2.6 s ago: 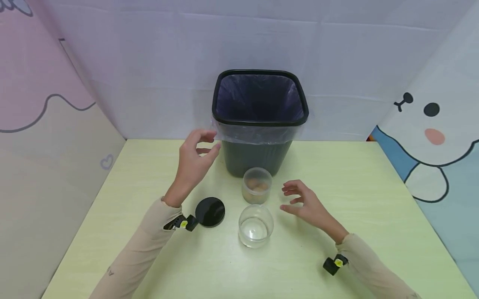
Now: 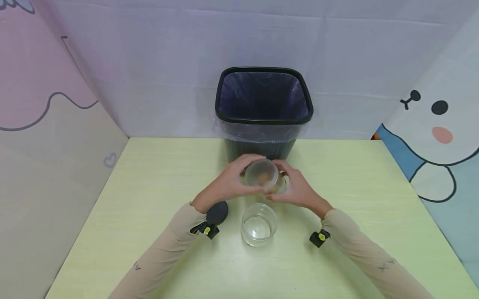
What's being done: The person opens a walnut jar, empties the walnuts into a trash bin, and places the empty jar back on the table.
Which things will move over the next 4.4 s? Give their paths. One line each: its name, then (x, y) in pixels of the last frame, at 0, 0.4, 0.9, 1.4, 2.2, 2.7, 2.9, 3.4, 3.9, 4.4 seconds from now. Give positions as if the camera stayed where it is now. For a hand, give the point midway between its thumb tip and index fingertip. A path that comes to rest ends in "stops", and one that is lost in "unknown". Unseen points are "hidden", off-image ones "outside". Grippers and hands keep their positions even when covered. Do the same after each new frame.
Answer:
left hand: (264, 174) (267, 179) (265, 172) (264, 180) (265, 177) (264, 186) (263, 188) (266, 178) (261, 186) (265, 178)

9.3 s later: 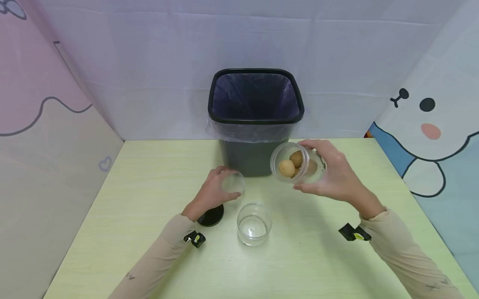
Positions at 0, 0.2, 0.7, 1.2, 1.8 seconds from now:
clear jar with walnuts: (298, 164) (300, 162) (309, 157) (313, 153) (322, 146)
clear round jar lid: (233, 184) (233, 187) (230, 192) stops
left hand: (238, 184) (237, 186) (233, 192) (232, 193) (225, 175)
right hand: (296, 168) (299, 166) (307, 160) (311, 156) (318, 150)

